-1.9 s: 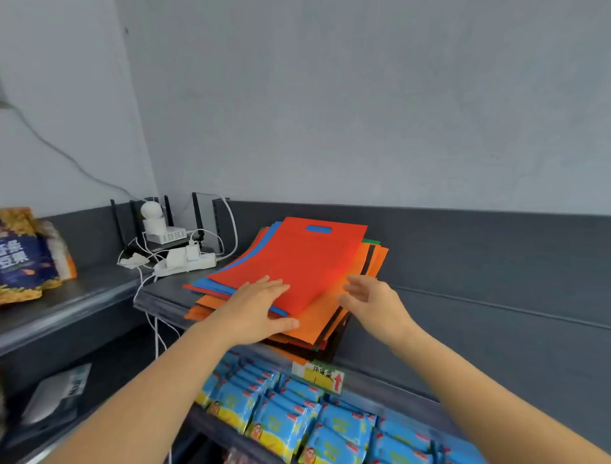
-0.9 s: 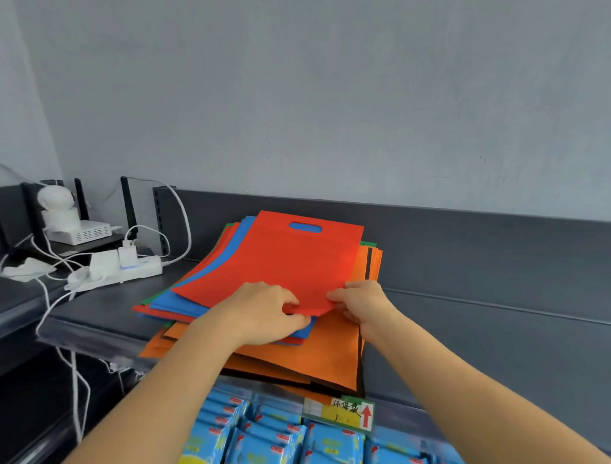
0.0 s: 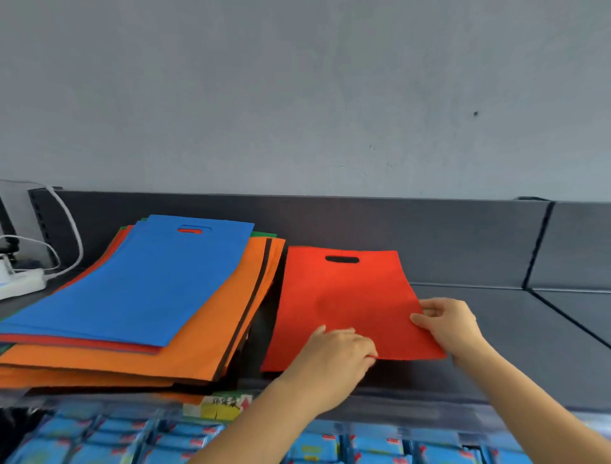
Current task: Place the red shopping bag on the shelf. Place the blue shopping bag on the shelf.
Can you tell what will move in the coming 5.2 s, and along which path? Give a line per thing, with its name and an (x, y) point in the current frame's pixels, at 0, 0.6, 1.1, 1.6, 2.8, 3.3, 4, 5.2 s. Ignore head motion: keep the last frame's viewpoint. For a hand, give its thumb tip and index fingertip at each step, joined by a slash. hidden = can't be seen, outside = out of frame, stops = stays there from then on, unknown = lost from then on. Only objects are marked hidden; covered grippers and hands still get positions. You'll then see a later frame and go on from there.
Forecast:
red shopping bag: (346, 304) (362, 317) (348, 326) stops
bunch of blue shopping bags: (153, 282) (153, 282) (153, 282) (143, 279) (137, 264) (174, 263) (446, 276) (495, 325)
left hand: (372, 353)/(374, 353) (348, 340)/(357, 328) (113, 283)/(112, 259) (106, 319)/(96, 301) (115, 313)/(124, 304) (127, 303)/(136, 307) (457, 345)/(456, 347) (396, 314)/(383, 308)
right hand: (412, 320)/(408, 308) (359, 341)/(353, 325) (217, 293)/(228, 277) (185, 296)/(221, 278) (180, 259)/(187, 251) (216, 292)/(211, 278) (548, 317)/(523, 281) (414, 321)/(404, 290)

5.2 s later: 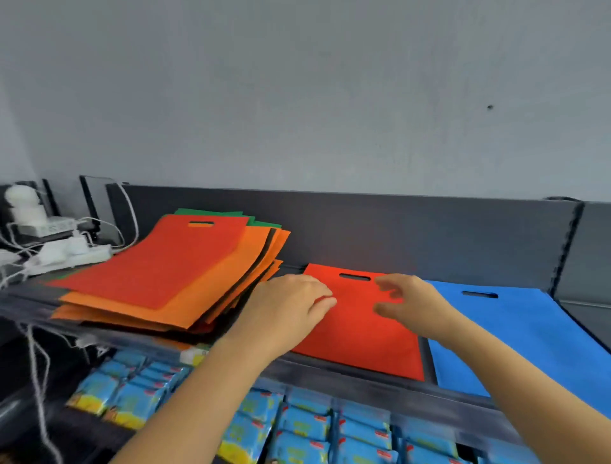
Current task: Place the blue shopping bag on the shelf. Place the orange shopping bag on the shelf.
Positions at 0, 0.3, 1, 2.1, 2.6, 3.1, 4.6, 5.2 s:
red shopping bag: (167, 260) (167, 260) (163, 252) (282, 223) (339, 305) (315, 313) stops
blue shopping bag: hidden hidden (164, 269) (164, 269) (164, 269) (164, 269) (406, 272) (504, 339)
left hand: (338, 292)/(336, 290) (184, 267)/(178, 245) (144, 275)/(157, 272) (232, 284)/(254, 273) (309, 336)/(300, 343) (250, 285)/(252, 279) (350, 343)/(381, 342) (518, 394)/(494, 393)
right hand: (373, 307)/(374, 279) (241, 278)/(246, 260) (188, 261)/(212, 276) (340, 243)/(339, 240) (393, 326)/(405, 316) (283, 276)/(290, 267) (483, 306)/(485, 302) (605, 374)/outside

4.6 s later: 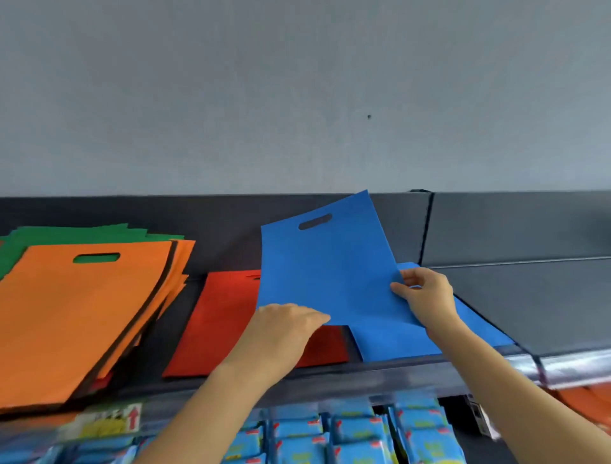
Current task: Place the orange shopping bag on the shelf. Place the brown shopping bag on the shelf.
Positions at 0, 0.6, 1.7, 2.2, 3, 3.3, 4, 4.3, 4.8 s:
blue shopping bag: (329, 266) (404, 307) (379, 308) stops
orange shopping bag: (67, 311) (67, 311) (67, 311) outside outside (135, 248) (507, 276) (543, 292) (547, 302)
brown shopping bag: hidden hidden hidden (153, 302) (22, 313) stops
left hand: (296, 346)/(323, 337) (427, 348)/(408, 353) (41, 437)/(63, 333) (22, 326)/outside (6, 383)/(51, 291) (109, 334)/(149, 298) (476, 315)/(513, 304) (537, 321)/(557, 320) (501, 308)/(482, 297)
right hand: (394, 284)/(394, 281) (467, 316)/(486, 317) (123, 321)/(139, 320) (132, 299)/(131, 319) (137, 275)/(124, 270) (238, 262)/(235, 256) (533, 281)/(527, 275) (586, 292)/(581, 279) (537, 323)/(524, 302)

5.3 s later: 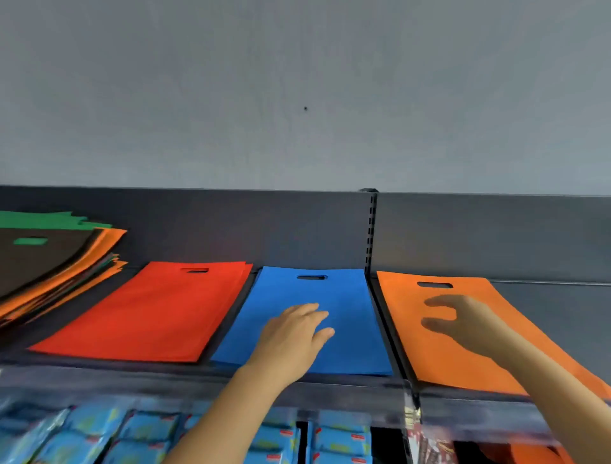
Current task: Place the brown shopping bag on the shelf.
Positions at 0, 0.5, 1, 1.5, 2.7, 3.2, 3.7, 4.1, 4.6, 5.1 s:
brown shopping bag: (29, 263) (29, 263) (29, 263) (70, 268) (161, 243) (310, 257) (465, 292) (553, 318) (582, 342) (583, 338)
left hand: (332, 325)/(327, 303) (46, 294)/(54, 279) outside outside outside (152, 316)/(194, 307) (431, 363)/(493, 359) (585, 334)/outside outside/(566, 347) (520, 355)/(489, 326)
right hand: (420, 320)/(423, 299) (138, 307)/(149, 287) outside outside (63, 260)/(55, 245) (309, 289)/(304, 278) (600, 334)/(596, 320) outside (609, 363)/(600, 334) outside/(610, 337)

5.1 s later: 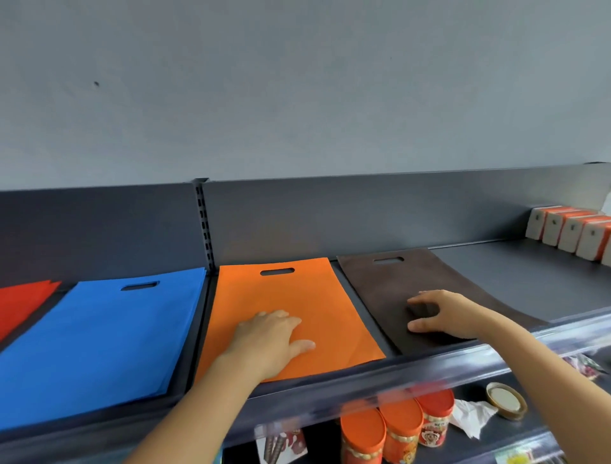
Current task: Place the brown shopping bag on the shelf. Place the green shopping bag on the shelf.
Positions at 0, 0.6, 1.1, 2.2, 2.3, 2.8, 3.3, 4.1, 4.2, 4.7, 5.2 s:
left hand: (316, 337)/(303, 310) outside outside unknown
right hand: (406, 326)/(406, 299) (79, 334)/(84, 304) outside outside outside outside outside outside outside outside outside

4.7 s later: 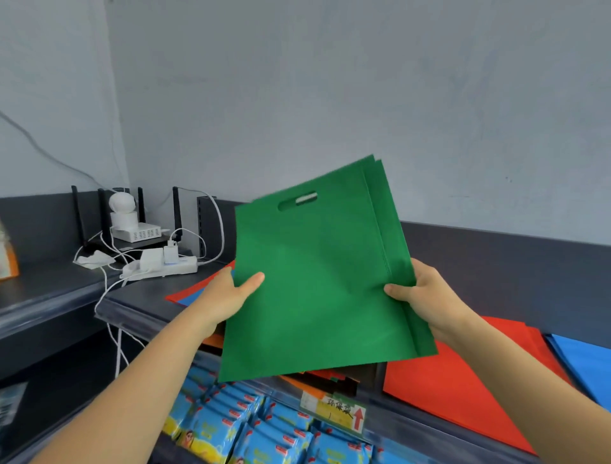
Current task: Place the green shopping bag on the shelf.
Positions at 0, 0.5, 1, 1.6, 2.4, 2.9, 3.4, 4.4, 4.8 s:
bunch of green shopping bags: (320, 277) (420, 257) outside outside hidden hidden hidden hidden hidden
left hand: (264, 273)/(249, 269) (361, 239)/(347, 213) outside outside unknown
right hand: (384, 287)/(375, 266) (478, 285)/(479, 268) outside outside unknown

